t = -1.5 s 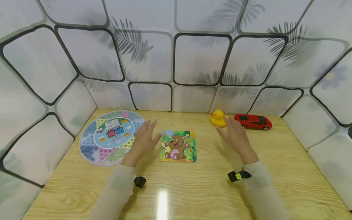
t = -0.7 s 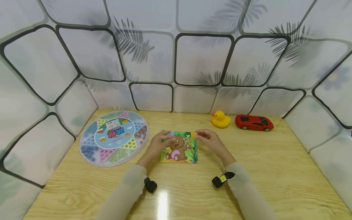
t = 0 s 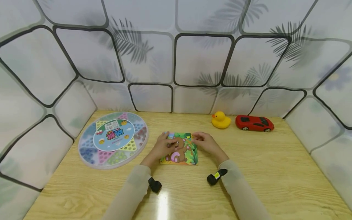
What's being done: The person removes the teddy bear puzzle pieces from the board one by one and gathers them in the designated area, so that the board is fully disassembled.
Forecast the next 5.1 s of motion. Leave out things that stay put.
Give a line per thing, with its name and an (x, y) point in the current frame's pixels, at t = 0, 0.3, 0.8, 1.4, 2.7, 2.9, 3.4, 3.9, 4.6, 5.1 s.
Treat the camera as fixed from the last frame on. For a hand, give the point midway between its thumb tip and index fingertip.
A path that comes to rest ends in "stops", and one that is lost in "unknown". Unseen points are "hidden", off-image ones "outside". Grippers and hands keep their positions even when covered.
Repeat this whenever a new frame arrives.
green corner puzzle piece with yellow butterfly: (189, 137) (189, 137) (189, 137) (189, 137) (191, 136) (191, 137) (201, 137) (208, 138) stops
right hand: (192, 138) (191, 139) (190, 139) (190, 139) (192, 134) (194, 134) (204, 134) (211, 134) stops

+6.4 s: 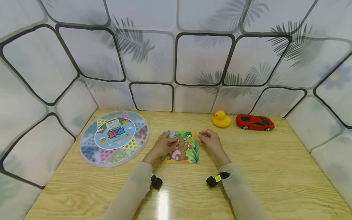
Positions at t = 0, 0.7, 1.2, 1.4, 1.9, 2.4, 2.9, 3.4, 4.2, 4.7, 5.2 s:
right hand: (198, 134) (187, 138) (185, 139) (185, 139) (185, 139) (185, 139) stops

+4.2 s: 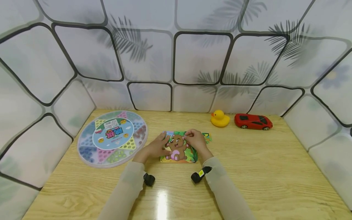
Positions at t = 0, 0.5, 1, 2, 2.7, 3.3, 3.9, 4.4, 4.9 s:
puzzle piece with brown bear head and green leaves: (179, 135) (179, 135) (179, 135) (179, 135) (186, 134) (210, 132) (221, 135) stops
right hand: (185, 136) (185, 136) (185, 136) (185, 135) (193, 133) (215, 131) (228, 134) stops

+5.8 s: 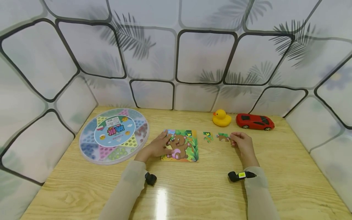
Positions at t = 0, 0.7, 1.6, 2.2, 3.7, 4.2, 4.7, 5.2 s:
right hand: (231, 134) (218, 130) (183, 137) (174, 136) (174, 134) stops

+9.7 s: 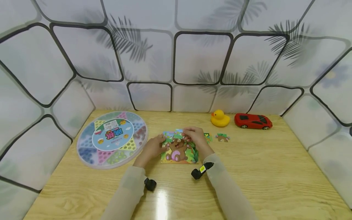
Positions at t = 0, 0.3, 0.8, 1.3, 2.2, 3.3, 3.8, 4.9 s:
blue and green corner puzzle piece: (178, 134) (186, 134) (208, 134) (228, 136) (237, 137) stops
right hand: (183, 130) (191, 130) (212, 130) (232, 131) (241, 134) (243, 133) (234, 132) (195, 142)

